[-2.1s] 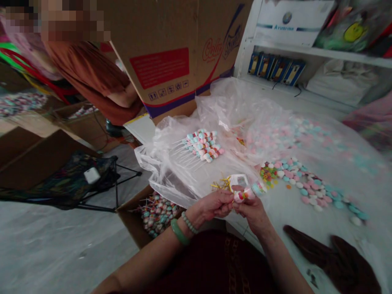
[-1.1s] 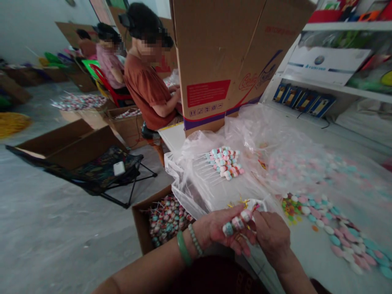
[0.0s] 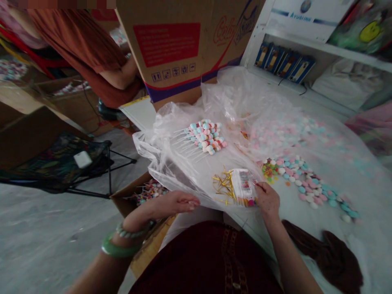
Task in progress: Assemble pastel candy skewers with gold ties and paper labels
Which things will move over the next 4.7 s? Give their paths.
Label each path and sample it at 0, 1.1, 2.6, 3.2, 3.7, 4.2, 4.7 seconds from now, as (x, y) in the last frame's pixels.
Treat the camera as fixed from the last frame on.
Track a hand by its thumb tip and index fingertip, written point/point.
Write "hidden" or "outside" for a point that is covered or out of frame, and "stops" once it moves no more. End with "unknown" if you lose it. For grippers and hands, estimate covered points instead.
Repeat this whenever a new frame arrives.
pastel candy skewer with blue tip: hidden (204, 150) (233, 161) (224, 179) (221, 180) stops
clear printed candy wrapper: (246, 186) (182, 171) (219, 169) (209, 164) (208, 167) (212, 169) (216, 175)
left hand: (193, 205)/(192, 202) (181, 163)/(184, 169) (214, 163)/(215, 166) (201, 157)/(205, 159) (206, 159)/(210, 163) (214, 166)/(218, 166) (219, 172)/(224, 174)
right hand: (257, 185)/(254, 186) (200, 157)/(202, 159) (239, 180)/(237, 184) (239, 197)/(236, 198) (236, 198)/(234, 197) (232, 196)/(230, 198) (227, 198)/(226, 203)

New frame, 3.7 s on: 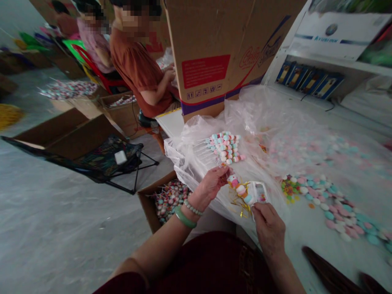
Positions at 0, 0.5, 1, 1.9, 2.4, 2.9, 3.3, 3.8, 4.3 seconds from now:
pastel candy skewer with blue tip: (239, 189) (239, 189) (238, 190) (235, 174) (235, 178) (234, 180) (234, 178) (233, 176) (238, 178)
clear printed candy wrapper: (228, 174) (232, 177) (235, 183) (234, 174) (234, 178) (233, 180) (233, 178) (233, 176) (238, 178)
left hand: (227, 166)/(230, 171) (234, 174)/(238, 175) (238, 180)/(243, 183) (244, 183)/(246, 189) (249, 194)/(250, 193) (249, 187)/(250, 191) (241, 194)/(241, 205) (229, 188)/(228, 195) (237, 189)/(235, 194)
right hand: (254, 209)/(251, 208) (249, 206)/(247, 208) (245, 208)/(243, 212) (245, 200)/(244, 203) (250, 200)/(243, 196) (243, 196)/(240, 196) (244, 196)/(243, 195) (251, 182)/(253, 180) (257, 182)/(254, 184)

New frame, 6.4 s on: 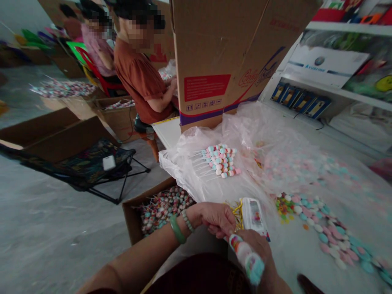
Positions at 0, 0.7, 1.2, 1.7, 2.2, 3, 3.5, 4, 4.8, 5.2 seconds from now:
pastel candy skewer with blue tip: (246, 256) (225, 233) hidden hidden hidden hidden hidden hidden hidden hidden
pastel candy skewer with pink tip: (228, 173) (228, 173) (228, 173) (228, 173) (228, 173) (228, 173) (242, 179) (239, 183) (241, 186) (236, 187)
clear printed candy wrapper: (246, 256) (225, 233) hidden hidden hidden hidden hidden hidden hidden hidden
clear printed candy wrapper: hidden hidden hidden (262, 216) (247, 221) (197, 197) (212, 199) (236, 208) (237, 212) (233, 211)
left hand: (236, 236)/(228, 239) (232, 209)/(241, 235) unknown
right hand: (234, 243)/(231, 243) (241, 217)/(241, 225) (231, 227)/(228, 235) (267, 219)/(267, 220) (248, 213)/(251, 210) (215, 182)/(215, 186) (244, 197)/(245, 200) (238, 208)/(239, 211) (242, 212)/(243, 216) (239, 212)/(240, 216)

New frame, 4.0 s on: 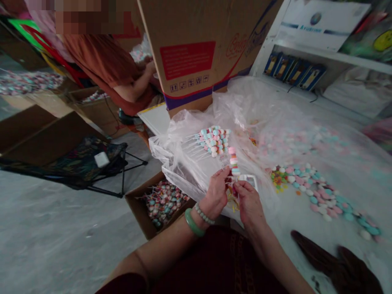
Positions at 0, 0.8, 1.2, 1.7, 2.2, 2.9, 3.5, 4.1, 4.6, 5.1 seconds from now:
pastel candy skewer with pink tip: (233, 162) (235, 164) (231, 166) (244, 167) (240, 184) (236, 185) (231, 188) (229, 184) (230, 181) (229, 177)
clear printed candy wrapper: (232, 185) (233, 188) (230, 187) (223, 177) (220, 169) (220, 170) (220, 176) (222, 173) (224, 171) (227, 174)
left hand: (230, 167)/(233, 172) (232, 175)/(231, 180) (224, 172)/(225, 181) (220, 172)/(223, 174) (216, 168)/(219, 170) (214, 165)/(219, 168) (220, 172)/(225, 177) (231, 182)/(232, 185) (231, 184)/(233, 181) (230, 173)/(237, 180)
right hand: (234, 184)/(234, 187) (237, 187)/(239, 191) (235, 187)/(236, 191) (250, 192)/(250, 197) (250, 205)/(250, 209) (252, 207)/(249, 208) (243, 208)/(242, 215) (238, 205)/(238, 210) (237, 199)/(235, 202) (235, 194)/(235, 200)

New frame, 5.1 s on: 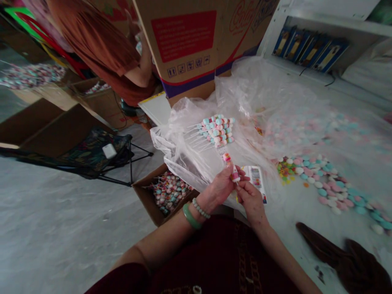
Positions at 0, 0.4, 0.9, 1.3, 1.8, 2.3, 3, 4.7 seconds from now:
pastel candy skewer with pink tip: (232, 168) (224, 159) (228, 165) (217, 163) (229, 171) (243, 171) (222, 164) (246, 171)
clear printed candy wrapper: (230, 165) (224, 159) (228, 165) (217, 163) (229, 171) (243, 171) (222, 164) (246, 171)
gold twist tie: hidden hidden hidden hidden hidden hidden (242, 187) (250, 182)
left hand: (232, 164)/(240, 172) (234, 167)/(239, 176) (244, 181)/(244, 181) (232, 169)/(237, 177) (240, 185)/(242, 196) (230, 180)/(229, 187) (218, 177)/(218, 182) (240, 182)/(238, 187)
right hand: (237, 186)/(238, 192) (238, 186)/(237, 187) (243, 186)/(237, 178) (233, 186)/(231, 179) (241, 185)/(239, 189) (245, 177)/(244, 174) (244, 183)/(241, 184) (251, 188)/(247, 187)

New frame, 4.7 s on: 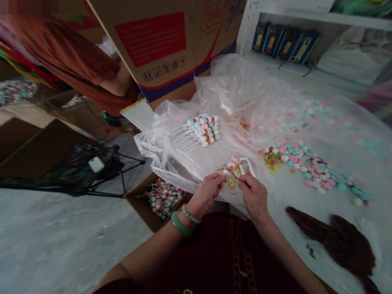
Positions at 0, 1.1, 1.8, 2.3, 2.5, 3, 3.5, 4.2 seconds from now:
pastel candy skewer with pink tip: (232, 166) (243, 201) (228, 186) (201, 198) hidden hidden hidden hidden
clear printed candy wrapper: (232, 166) (243, 201) (228, 186) (201, 198) hidden hidden hidden hidden
stack of printed candy wrappers: (246, 171) (246, 171) (246, 171) (246, 171) (246, 171) (243, 175) (239, 173) (239, 172)
gold twist tie: (236, 176) hidden hidden (208, 202) hidden hidden hidden hidden
left hand: (227, 177)/(225, 182) (227, 197)/(223, 201) (218, 170)/(232, 183) unknown
right hand: (238, 181)/(234, 182) (228, 205)/(224, 203) (228, 178)/(232, 175) (206, 201)/(208, 204) (224, 188)/(222, 192) (246, 178)/(253, 170) (242, 178)/(248, 167) (228, 189)/(229, 192)

